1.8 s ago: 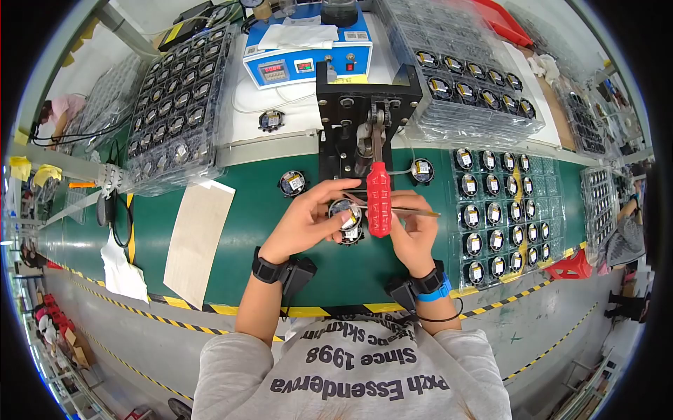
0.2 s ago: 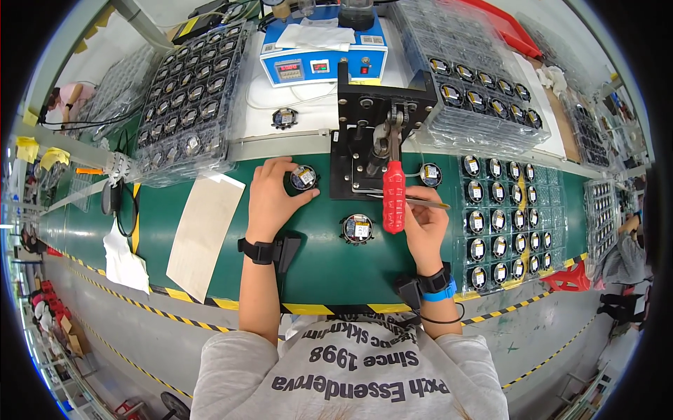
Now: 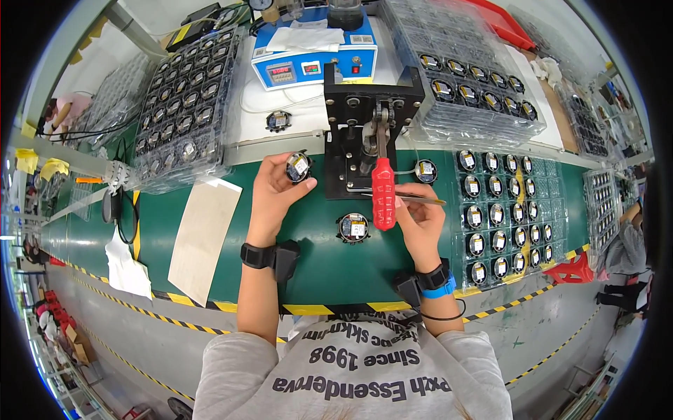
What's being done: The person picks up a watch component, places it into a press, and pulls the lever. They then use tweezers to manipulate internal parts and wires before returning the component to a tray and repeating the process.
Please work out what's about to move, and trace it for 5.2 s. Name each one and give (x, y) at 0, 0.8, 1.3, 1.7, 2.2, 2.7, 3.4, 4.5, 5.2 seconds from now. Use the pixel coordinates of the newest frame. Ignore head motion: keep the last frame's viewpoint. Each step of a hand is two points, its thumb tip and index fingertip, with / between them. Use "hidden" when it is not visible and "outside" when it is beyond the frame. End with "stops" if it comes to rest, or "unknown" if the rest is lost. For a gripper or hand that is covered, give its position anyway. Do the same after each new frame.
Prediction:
round black watch component: (299, 167) (343, 208) (349, 211) (352, 210) (361, 211) (354, 211) hidden hidden (347, 216)
metal tweezers: (406, 197) (398, 217) (377, 230) (389, 223) (403, 208) (401, 209) (404, 212) (393, 238) (399, 216)
left hand: (315, 182)/(299, 158) (352, 219)/(350, 192) (357, 223)/(356, 195) (357, 221)/(360, 193) (356, 220)/(367, 189) (357, 224)/(364, 190) (357, 210)/(365, 188) unknown
right hand: (394, 199)/(397, 188) (385, 219)/(394, 212) (368, 229)/(381, 226) (379, 221)/(390, 221) (395, 201)/(403, 207) (392, 203)/(402, 207) (396, 204)/(407, 208) (376, 233)/(376, 221) (383, 218)/(387, 209)

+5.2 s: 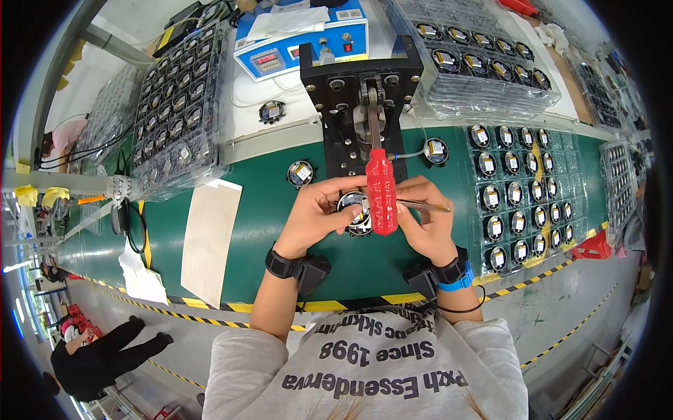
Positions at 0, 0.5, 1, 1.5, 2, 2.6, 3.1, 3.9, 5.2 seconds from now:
round black watch component: (353, 207) (354, 207) (355, 209) (355, 208) (298, 161) (313, 154) (326, 168) hidden (308, 169)
metal tweezers: (408, 204) (406, 221) (406, 204) (410, 200) (420, 179) (389, 229) (398, 77) outside (395, 276)
red-handled press lever: (382, 192) (382, 192) (382, 192) (382, 192) (382, 192) (385, 186) (411, 91) outside (392, 173)
left hand: (358, 211)/(367, 178) (361, 209)/(364, 181) (359, 211)/(369, 181) (362, 210)/(369, 181) (290, 159)/(294, 141) (324, 168)/(306, 139) (336, 185)/(322, 153) (385, 173)/(354, 150) (330, 180)/(318, 154)
right hand: (391, 208)/(395, 198) (383, 220)/(384, 208) (386, 207)/(388, 198) (396, 197)/(403, 195) (428, 177)/(417, 178) (352, 175)/(383, 173) (335, 34)/(399, 66) outside (354, 242)/(361, 210)

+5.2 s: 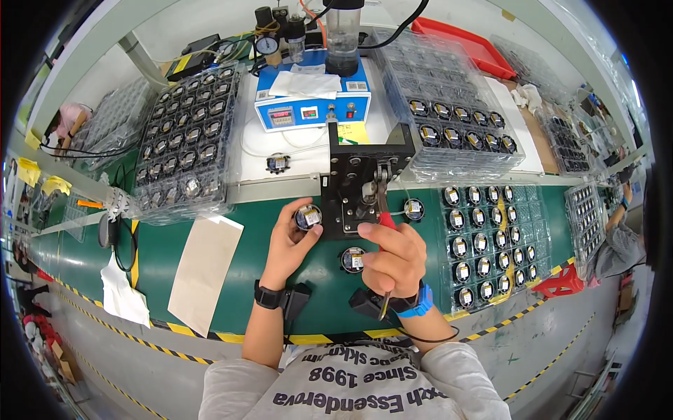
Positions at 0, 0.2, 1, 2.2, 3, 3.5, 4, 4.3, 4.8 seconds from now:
round black watch component: (308, 217) (315, 221) (414, 226) (417, 206) stops
round black watch component: (298, 221) (298, 221) (298, 221) (297, 221) (336, 235) (344, 236) (346, 236) (352, 242) (353, 241)
metal tweezers: (386, 299) (384, 300) hidden hidden (383, 250) (378, 255) (380, 251) (384, 246) (379, 245)
red-handled press lever: (387, 224) (382, 226) (381, 238) stops
left hand: (325, 229)/(317, 206) (325, 237)/(311, 202) (354, 272)/(351, 242) (307, 236)/(295, 209) (336, 242)/(340, 216) (329, 235)/(346, 212) (334, 244)/(347, 214) (340, 251)/(353, 219) (344, 256)/(355, 218)
right hand: (356, 273)/(361, 251) (359, 279)/(359, 248) (416, 225)/(416, 218) (418, 210)/(431, 201) (382, 246)/(384, 250) (368, 254)/(383, 254) (375, 248)/(388, 251) (379, 238)/(389, 246) (379, 236)/(388, 243)

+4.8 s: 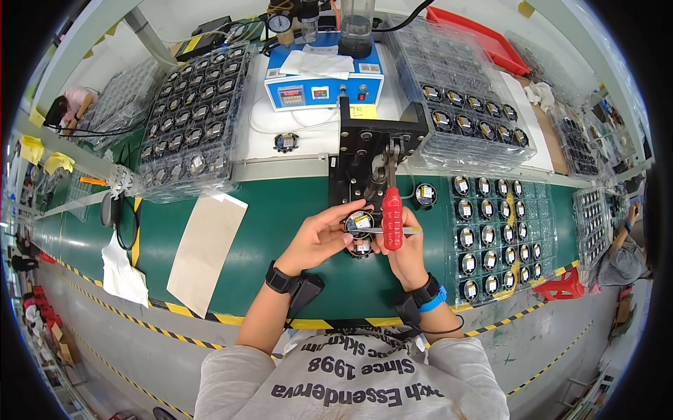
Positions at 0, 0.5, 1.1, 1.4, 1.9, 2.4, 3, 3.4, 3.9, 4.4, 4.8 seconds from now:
round black watch component: (360, 224) (358, 225) (345, 230) (345, 235) (350, 240) (351, 241) (353, 244) (343, 224) (344, 229) (358, 241) (359, 248)
metal tweezers: (386, 230) (385, 235) (399, 234) (396, 238) (397, 244) (393, 242) (389, 240) (419, 220) (442, 220) (436, 220) (425, 264)
left hand: (350, 240)/(363, 201) (352, 241)/(363, 202) (344, 224)/(355, 209) (350, 234)/(358, 216) (352, 244)/(363, 216) (353, 247)/(366, 217) (354, 249)/(367, 219) (345, 239)/(350, 201) (351, 252)/(346, 213) (360, 263)/(360, 225) (360, 269)/(362, 233)
right hand: (387, 220)/(395, 229) (385, 226)/(396, 235) (391, 235)/(397, 226) (382, 241)/(388, 227) (375, 244)/(377, 235) unknown

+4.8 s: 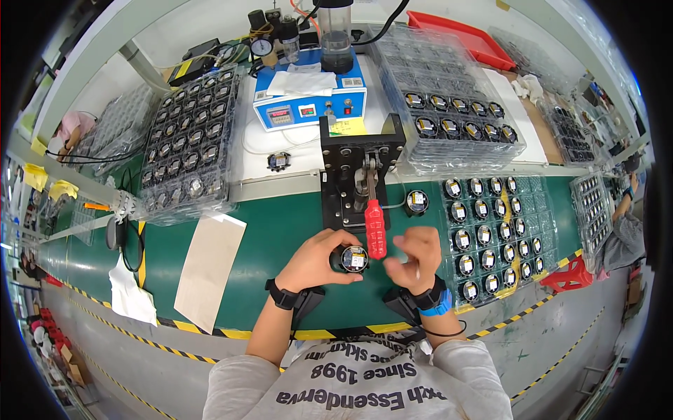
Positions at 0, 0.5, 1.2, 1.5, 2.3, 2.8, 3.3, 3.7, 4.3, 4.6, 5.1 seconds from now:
round black watch component: (353, 258) (353, 259) hidden hidden (337, 223) (321, 222) (355, 231) (356, 239) hidden hidden hidden
metal tweezers: (416, 269) (369, 271) (356, 72) (352, 68) (396, 247) (380, 287) hidden hidden hidden hidden hidden
red-handled press lever: (375, 229) (374, 227) (382, 99) (382, 95) (377, 186) (378, 219) (372, 230) stops
left hand: (357, 278)/(356, 244) (355, 279)/(350, 246) (359, 229)/(345, 200) (365, 228)/(349, 198) (354, 233)/(342, 217) (325, 215)/(331, 210) (346, 232)/(352, 220) (346, 239)/(352, 230) (348, 229)/(350, 218) (352, 225)/(349, 209) (338, 228)/(333, 217)
right hand: (383, 244)/(401, 236) (351, 224)/(371, 227) (352, 79)/(386, 93) (354, 79)/(387, 91) (389, 155)/(393, 174) (360, 255)/(358, 241) (360, 241)/(365, 223) (362, 245)/(365, 232) (365, 232)/(370, 222) (359, 230)/(360, 214) (357, 240)/(361, 220)

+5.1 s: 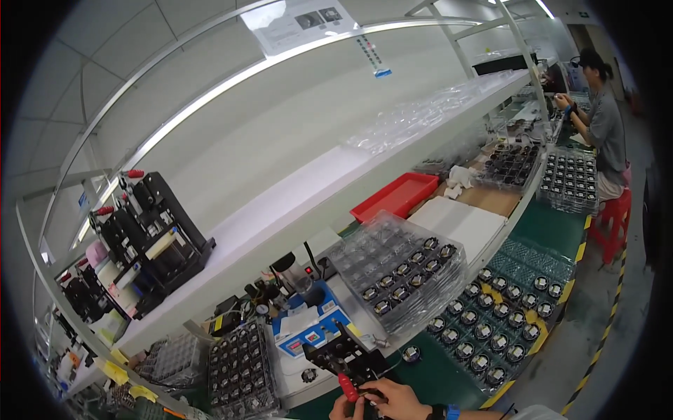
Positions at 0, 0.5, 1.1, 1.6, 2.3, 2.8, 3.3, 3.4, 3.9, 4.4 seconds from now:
round black watch component: hidden (357, 405) (362, 396) (368, 387) (366, 388) hidden hidden hidden hidden hidden
metal tweezers: hidden hidden hidden (372, 398) (366, 400) (493, 309) (529, 261) (531, 256) outside (411, 399)
left hand: (360, 399)/(354, 393) (356, 402)/(344, 395) (364, 400)/(349, 388) (370, 398)/(359, 380) (367, 401)/(358, 382) (365, 400)/(367, 393) (368, 398)/(372, 394) stops
right hand: (371, 399)/(366, 386) (365, 405)/(355, 391) (370, 397)/(359, 386) (375, 387)/(366, 378) (374, 393)/(366, 378) (504, 305)/(498, 293) (530, 267)/(533, 262) (532, 265)/(535, 258) (393, 418)/(400, 409) (404, 405)/(409, 400)

